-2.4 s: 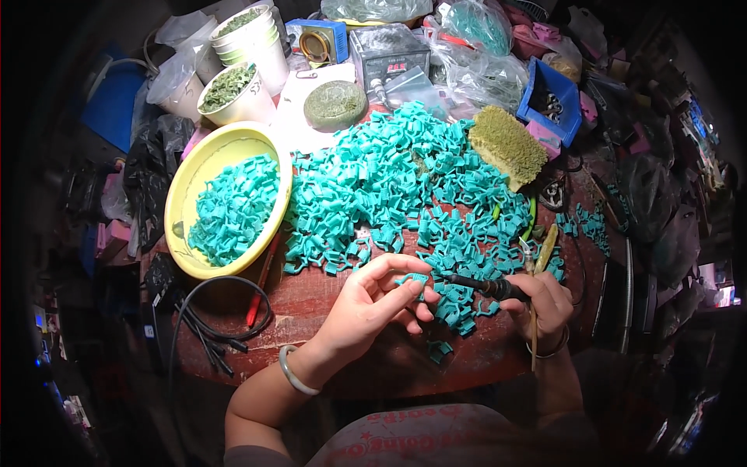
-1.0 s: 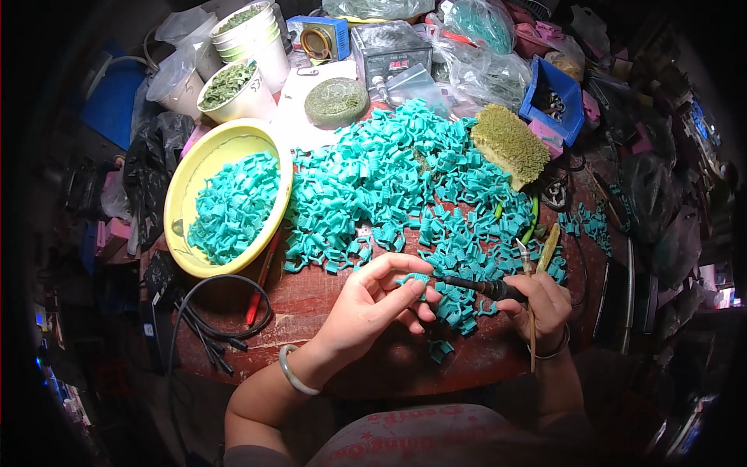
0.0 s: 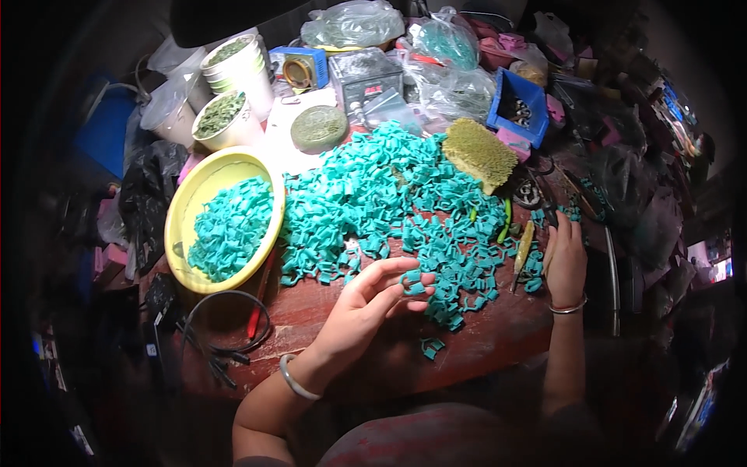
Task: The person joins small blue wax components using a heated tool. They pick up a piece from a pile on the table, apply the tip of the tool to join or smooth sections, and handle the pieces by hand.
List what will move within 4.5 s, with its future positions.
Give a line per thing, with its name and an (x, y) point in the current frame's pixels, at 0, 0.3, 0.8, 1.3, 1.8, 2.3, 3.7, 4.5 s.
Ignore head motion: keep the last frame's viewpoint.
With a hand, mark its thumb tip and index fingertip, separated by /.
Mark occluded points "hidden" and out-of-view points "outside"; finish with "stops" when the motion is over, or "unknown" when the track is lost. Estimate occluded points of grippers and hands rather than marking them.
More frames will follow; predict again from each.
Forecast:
wooden-handled craft knife: (549, 259) (555, 260) (480, 267) (474, 268) (470, 258) (461, 252) (459, 277) (461, 279)
handful of turquoise wax pieces: (412, 283) (413, 281) (411, 278) (407, 277) (388, 272) (394, 301) (389, 302) (403, 282)
left hand: (405, 284)/(417, 263) (403, 283)/(416, 261) (401, 280)/(414, 258) (397, 280)/(409, 256) (379, 271)/(393, 253) (396, 281)/(401, 280) (396, 277)/(395, 276) (406, 294)/(410, 272)
right hand: (552, 228)/(559, 212) (555, 232)/(560, 219) (460, 256)/(456, 238) (456, 259)/(451, 245) (448, 256)/(451, 237) (441, 248)/(445, 227) (429, 286)/(428, 263) (440, 282)/(445, 267)

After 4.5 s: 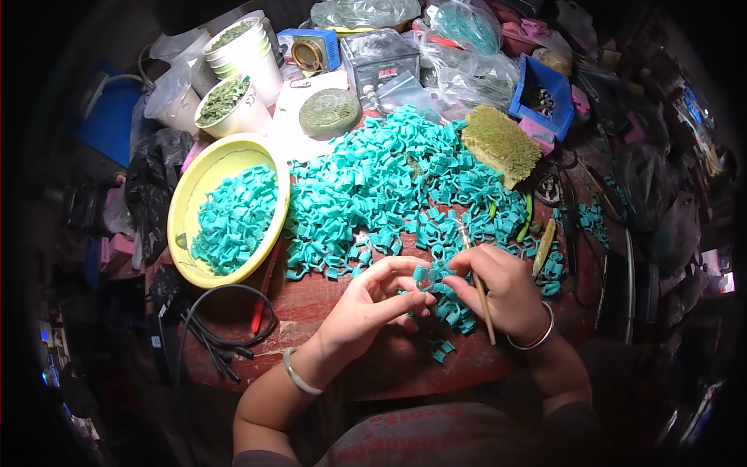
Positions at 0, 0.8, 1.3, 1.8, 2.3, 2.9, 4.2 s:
wooden-handled craft knife: (477, 280) (466, 286) (465, 287) (462, 291) (482, 276) (473, 288) (472, 286)
handful of turquoise wax pieces: (416, 281) (413, 278) (412, 278) (408, 277) (409, 278) (406, 299) (407, 299)
left hand: (418, 294)/(423, 270) (418, 293)/(420, 263) (418, 294)/(418, 261) (413, 288)/(413, 264) (414, 292)/(415, 266) (430, 306)/(427, 289) (429, 310)/(431, 288)
right hand: (455, 281)/(462, 266) (447, 304)/(450, 275) (450, 304)/(450, 273) (450, 301)/(445, 277) (451, 297)/(454, 269) (437, 294)/(446, 271) (447, 299)/(444, 273)

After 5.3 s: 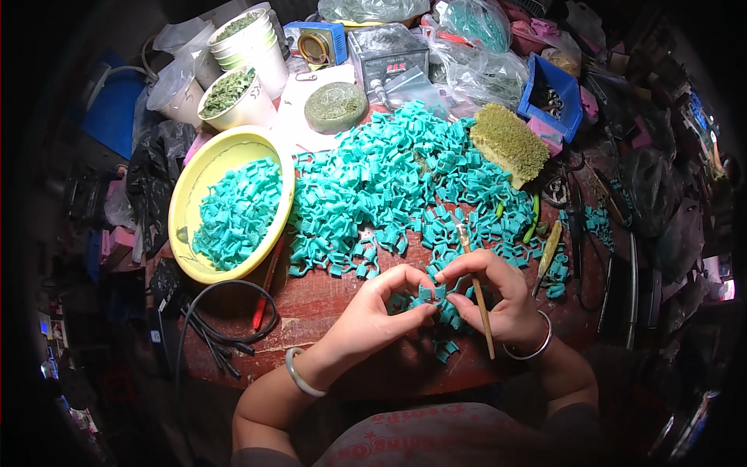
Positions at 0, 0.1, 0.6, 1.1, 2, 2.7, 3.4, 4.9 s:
handful of turquoise wax pieces: (413, 299) (413, 299) (402, 277) (400, 279) (407, 288) (404, 280) (401, 282) (410, 274)
left hand: (433, 310)/(433, 291) (432, 310)/(432, 293) (419, 290)/(414, 269) (421, 285)/(412, 269) (433, 304)/(425, 290) (428, 297)/(418, 266) (429, 300)/(420, 269) (423, 297)/(422, 261)
right hand: (451, 298)/(450, 272) (452, 298)/(450, 273) (464, 276)/(466, 259) (456, 287)/(459, 271) (456, 285)/(453, 266) (453, 293)/(460, 277) (452, 298)/(455, 277) (465, 277)/(464, 261)

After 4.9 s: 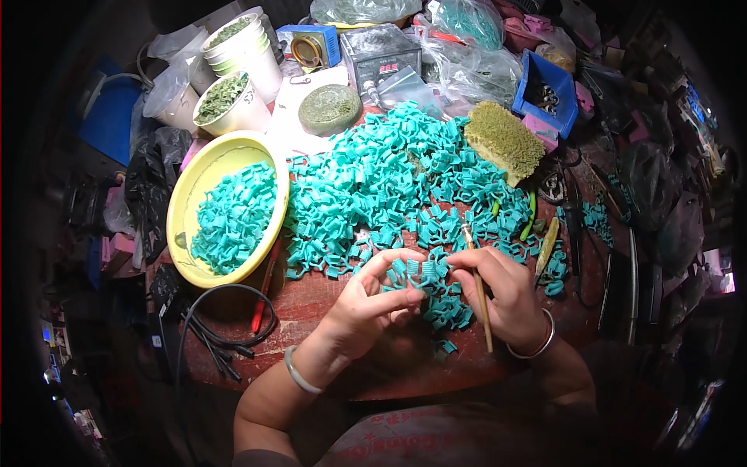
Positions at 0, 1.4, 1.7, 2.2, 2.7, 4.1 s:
wooden-handled craft knife: (479, 284) (479, 276) (477, 277) (469, 291) (465, 292) (483, 276)
handful of turquoise wax pieces: (406, 274) (402, 291) (402, 292) (399, 288) (399, 289) (386, 284)
left hand: (419, 297)/(418, 261) (427, 297)/(423, 281) (429, 299)/(422, 285) (425, 297)/(416, 282) (424, 297)/(417, 275) (418, 292)/(407, 282)
right hand: (461, 276)/(460, 261) (448, 288)/(446, 274) (448, 286)/(445, 278) (457, 293)/(451, 278) (451, 298)/(450, 285) (459, 282)/(466, 268)

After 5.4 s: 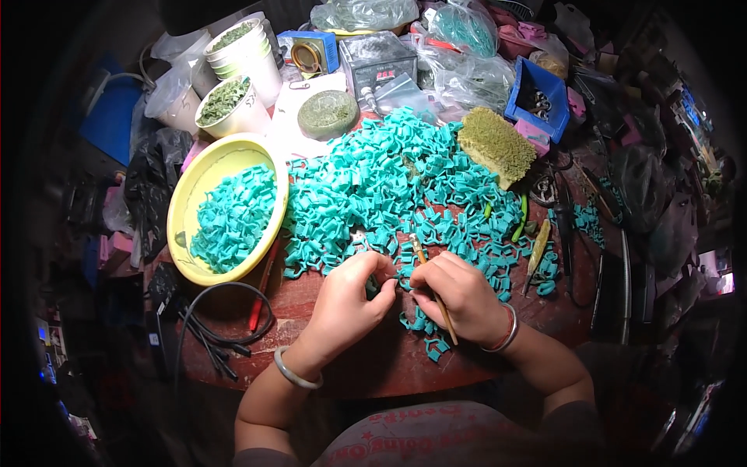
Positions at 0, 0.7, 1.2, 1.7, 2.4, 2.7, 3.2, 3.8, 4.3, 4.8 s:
wooden-handled craft knife: (433, 287) (475, 266) (437, 288) (441, 284) (443, 284) (447, 285) (472, 284) (465, 269) (452, 276) (474, 268)
handful of turquoise wax pieces: (372, 286) (382, 286) (367, 275) (368, 276) (368, 277) (370, 273) (388, 283) (388, 276) stops
left hand: (390, 283)/(389, 270) (405, 295)/(404, 289) (393, 273)/(381, 269) (393, 275)/(382, 271) (395, 277)/(383, 271) (399, 276)/(389, 264) (408, 287)/(406, 281) (408, 290)/(403, 267) stops
right hand: (421, 295)/(420, 281) (443, 297)/(449, 277) (429, 297)/(420, 283) (436, 294)/(425, 280) (431, 296)/(425, 274) (439, 297)/(430, 275) (445, 288)/(449, 282) (451, 275)/(452, 259) (443, 284)/(440, 267) (452, 275)/(455, 259)

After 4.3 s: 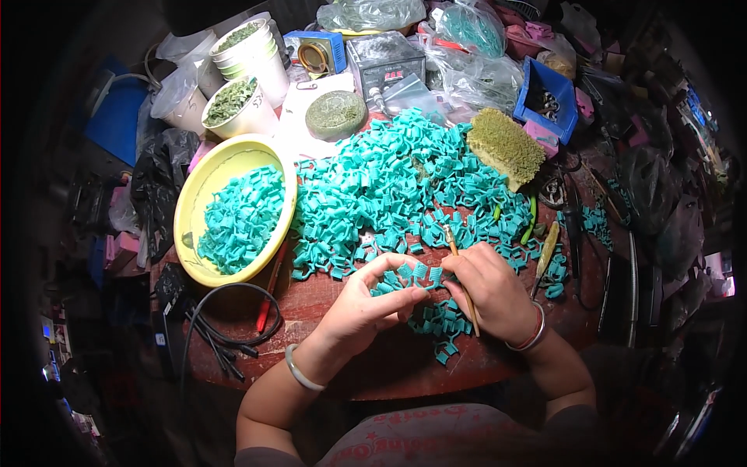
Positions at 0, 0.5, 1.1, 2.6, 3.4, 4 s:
wooden-handled craft knife: (462, 278) (484, 270) (494, 270) (481, 279) stops
right hand: (453, 286)/(450, 269) (462, 277)/(466, 261) (470, 276)/(474, 265) (454, 290)/(460, 269) stops

